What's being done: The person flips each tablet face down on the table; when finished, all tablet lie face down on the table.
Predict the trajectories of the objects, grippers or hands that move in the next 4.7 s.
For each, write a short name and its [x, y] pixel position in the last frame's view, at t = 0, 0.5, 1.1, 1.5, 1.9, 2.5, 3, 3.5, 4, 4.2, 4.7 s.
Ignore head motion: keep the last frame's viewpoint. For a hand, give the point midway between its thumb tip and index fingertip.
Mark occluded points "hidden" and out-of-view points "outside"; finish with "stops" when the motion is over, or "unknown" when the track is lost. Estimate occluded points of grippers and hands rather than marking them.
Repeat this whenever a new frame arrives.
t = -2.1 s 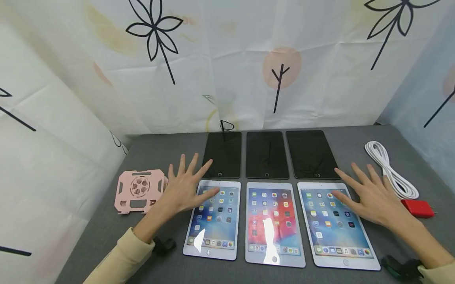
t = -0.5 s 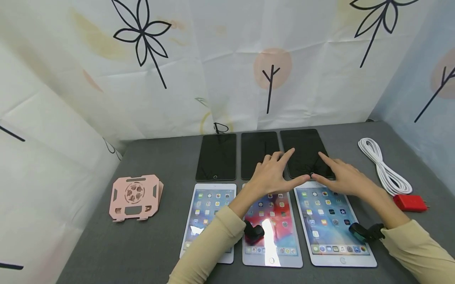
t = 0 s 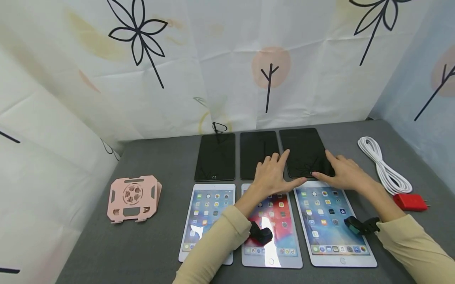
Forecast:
black tablet with gray back: [305, 152] [305, 152] [305, 152] [306, 152] [306, 150] [310, 147] [314, 143] [313, 139] [312, 139] stops
left hand: [296, 165] [292, 164] [294, 165] [294, 165] [294, 165] [299, 167] [307, 165] [310, 164] [312, 164] [311, 164] [308, 144]
right hand: [321, 163] [326, 167] [325, 167] [326, 165] [329, 163] [330, 157] [332, 151] [329, 148] [326, 149] [322, 148] [318, 148]

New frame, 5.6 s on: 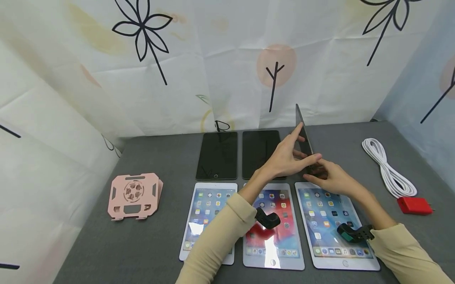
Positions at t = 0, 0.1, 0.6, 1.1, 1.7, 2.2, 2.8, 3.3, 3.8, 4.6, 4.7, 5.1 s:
black tablet with gray back: [305, 140] [304, 141] [296, 142] [296, 145] [295, 147] [303, 147] [310, 150] stops
left hand: [309, 139] [308, 139] [298, 141] [289, 145] [285, 149] [287, 154] [294, 160] [296, 161] stops
right hand: [306, 170] [306, 170] [304, 168] [309, 169] [310, 169] [319, 165] [327, 165] [330, 167] [330, 167] [329, 167] stops

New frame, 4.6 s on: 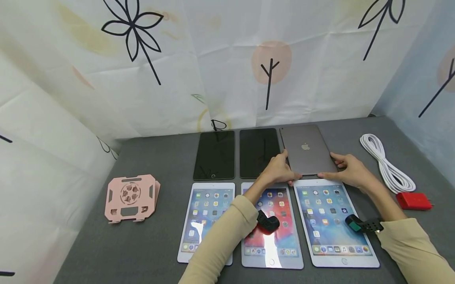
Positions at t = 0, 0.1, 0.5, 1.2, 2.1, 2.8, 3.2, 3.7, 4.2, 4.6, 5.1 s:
black tablet with gray back: [260, 153] [260, 153] [260, 153] [260, 153] [260, 153] [260, 153] [260, 153] [261, 152] [263, 149] [271, 148] [277, 145]
left hand: [293, 162] [293, 162] [294, 162] [279, 157] [244, 159] [247, 166] [248, 167] [248, 171] [250, 168] [258, 168] [265, 168]
right hand: [327, 164] [327, 164] [324, 163] [290, 161] [273, 162] [275, 165] [275, 165] [275, 164] [273, 160] [279, 159] [287, 155]

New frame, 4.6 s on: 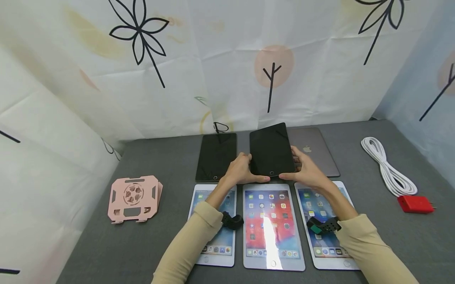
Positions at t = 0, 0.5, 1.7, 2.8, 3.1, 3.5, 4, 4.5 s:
black tablet with gray back: [272, 150] [278, 148] [289, 141] [288, 140] [285, 140] [282, 140] [273, 143] [268, 146]
left hand: [259, 170] [266, 170] [285, 166] [280, 153] [281, 143] [281, 142] [271, 143] [261, 147]
right hand: [281, 161] [288, 157] [296, 150] [291, 150] [288, 150] [282, 156] [275, 161] [271, 166]

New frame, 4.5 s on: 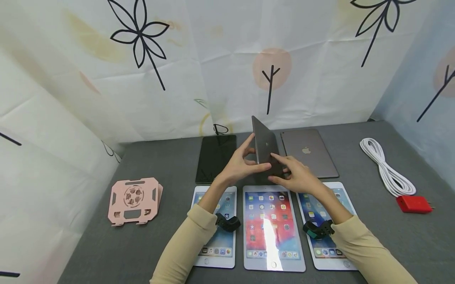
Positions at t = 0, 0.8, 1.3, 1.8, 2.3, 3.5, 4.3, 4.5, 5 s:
black tablet with gray back: [267, 148] [264, 151] [263, 152] [264, 153] stops
left hand: [260, 148] [248, 157] [249, 161] [250, 162] [250, 165] stops
right hand: [270, 167] [277, 167] [280, 166] [279, 167] [279, 171] stops

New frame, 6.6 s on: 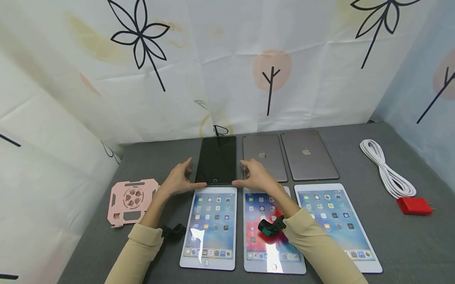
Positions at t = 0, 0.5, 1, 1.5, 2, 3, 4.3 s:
black tablet with gray back: [217, 160] [217, 160] [217, 159] [217, 159] [219, 157] [241, 151] [244, 149]
left hand: [196, 171] [198, 174] [201, 173] [199, 173] [200, 171] [226, 172] [237, 174]
right hand: [236, 172] [230, 174] [230, 173] [231, 172] [233, 166] [251, 154] [248, 154]

